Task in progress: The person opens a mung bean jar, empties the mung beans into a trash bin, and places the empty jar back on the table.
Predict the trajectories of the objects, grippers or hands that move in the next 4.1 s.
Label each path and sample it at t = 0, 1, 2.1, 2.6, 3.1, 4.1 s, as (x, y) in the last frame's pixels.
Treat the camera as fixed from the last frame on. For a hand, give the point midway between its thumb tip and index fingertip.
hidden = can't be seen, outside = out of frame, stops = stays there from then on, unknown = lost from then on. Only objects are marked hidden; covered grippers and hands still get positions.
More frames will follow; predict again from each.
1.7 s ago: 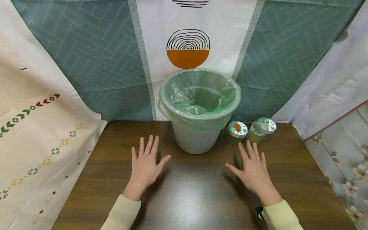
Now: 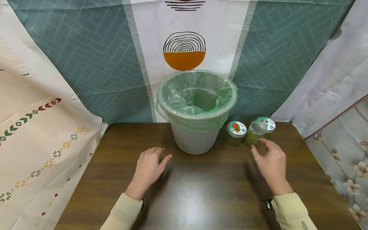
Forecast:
clear mung bean jar: (254, 135) (256, 133) (250, 142) (226, 156) (214, 162) (213, 161)
clear plastic jar lid: (258, 127) (258, 127) (250, 134) (218, 152) (204, 160) (199, 156)
left hand: (165, 154) (167, 157) (168, 160) (187, 155) (202, 159) (200, 155)
right hand: (255, 143) (255, 134) (248, 142) (223, 156) (210, 162) (211, 161)

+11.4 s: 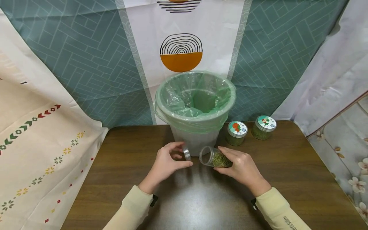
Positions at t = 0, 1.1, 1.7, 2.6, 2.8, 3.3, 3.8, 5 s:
clear mung bean jar: (215, 158) (224, 153) (226, 152) (239, 140) (246, 131) (257, 121) (257, 121) (253, 84)
clear plastic jar lid: (185, 154) (162, 161) (163, 161) (160, 163) stops
left hand: (186, 154) (162, 160) (161, 163) (155, 153) (150, 136) (141, 89) (157, 89) (155, 96)
right hand: (216, 159) (222, 156) (223, 155) (237, 144) (244, 137) (254, 129) (255, 126) (252, 87)

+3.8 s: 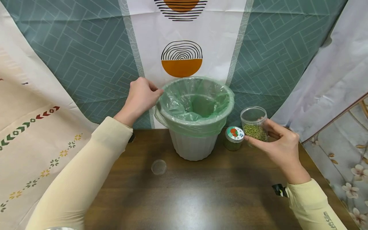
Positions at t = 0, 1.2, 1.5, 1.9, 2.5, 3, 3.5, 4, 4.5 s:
clear mung bean jar: (255, 125) (251, 90) (242, 79) (235, 76) (225, 80) (224, 80) (218, 82) stops
left hand: (159, 93) (156, 99) (156, 98) (155, 98) (153, 98) (151, 93) stops
right hand: (253, 131) (250, 93) (242, 81) (237, 76) (229, 80) (227, 79) (221, 80) stops

